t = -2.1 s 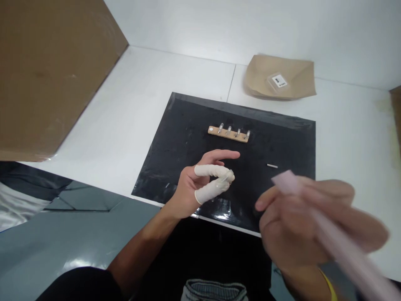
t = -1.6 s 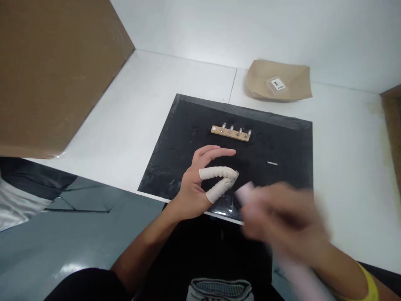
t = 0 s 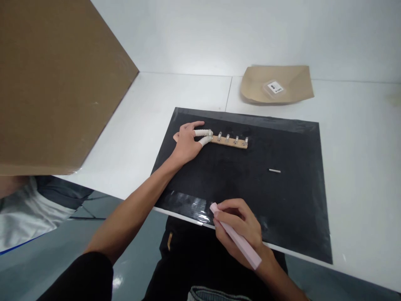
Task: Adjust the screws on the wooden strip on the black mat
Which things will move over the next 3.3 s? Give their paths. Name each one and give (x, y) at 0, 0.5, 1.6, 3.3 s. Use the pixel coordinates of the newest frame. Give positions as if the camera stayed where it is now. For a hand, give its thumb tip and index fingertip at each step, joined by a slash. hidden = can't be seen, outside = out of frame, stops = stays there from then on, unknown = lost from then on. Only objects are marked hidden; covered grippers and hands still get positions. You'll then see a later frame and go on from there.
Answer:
small silvery screw piece: (220, 135) (220, 135) (220, 135) (209, 168)
left hand: (209, 137)/(211, 134) (208, 139)/(211, 134) (213, 147)/(217, 130) (209, 171)/(209, 168)

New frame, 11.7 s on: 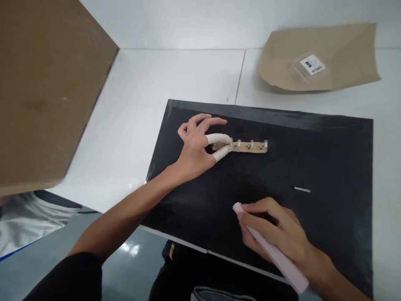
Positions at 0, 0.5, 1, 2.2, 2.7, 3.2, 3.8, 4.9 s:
pink pen-shaped tool: (271, 247) (266, 244) (267, 241) (259, 245) (249, 241) (243, 237) stops
left hand: (227, 145)/(228, 143) (228, 147)/(227, 143) (220, 153)/(224, 130) (215, 149)/(212, 141) (218, 158)/(217, 123) unknown
right hand: (247, 219)/(238, 216) (245, 218)/(236, 214) (246, 217)/(237, 214) (242, 227)/(234, 226) (234, 228)/(227, 227) (230, 227)/(222, 223) stops

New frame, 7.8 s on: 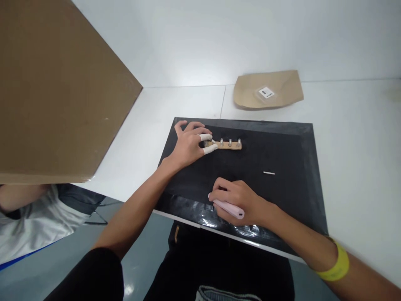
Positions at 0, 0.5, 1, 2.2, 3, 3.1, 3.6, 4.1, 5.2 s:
left hand: (215, 144)/(212, 141) (215, 146)/(214, 142) (215, 150)/(217, 136) (208, 147)/(209, 137) (206, 149)/(211, 136) (206, 149)/(211, 136) (209, 149)/(213, 138) (205, 152)/(212, 132) (221, 147)/(221, 144)

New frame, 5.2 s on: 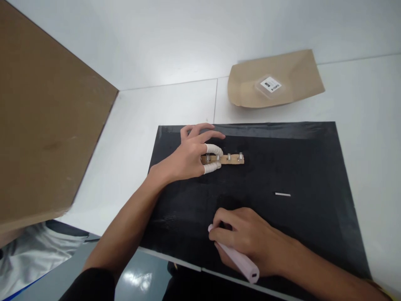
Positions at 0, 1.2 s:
pink pen-shaped tool: (234, 254) (241, 235)
small silvery screw piece: (222, 158) (192, 217)
left hand: (218, 163)/(219, 159) (194, 218)/(194, 213)
right hand: (219, 242)/(212, 242) (222, 234)/(212, 232)

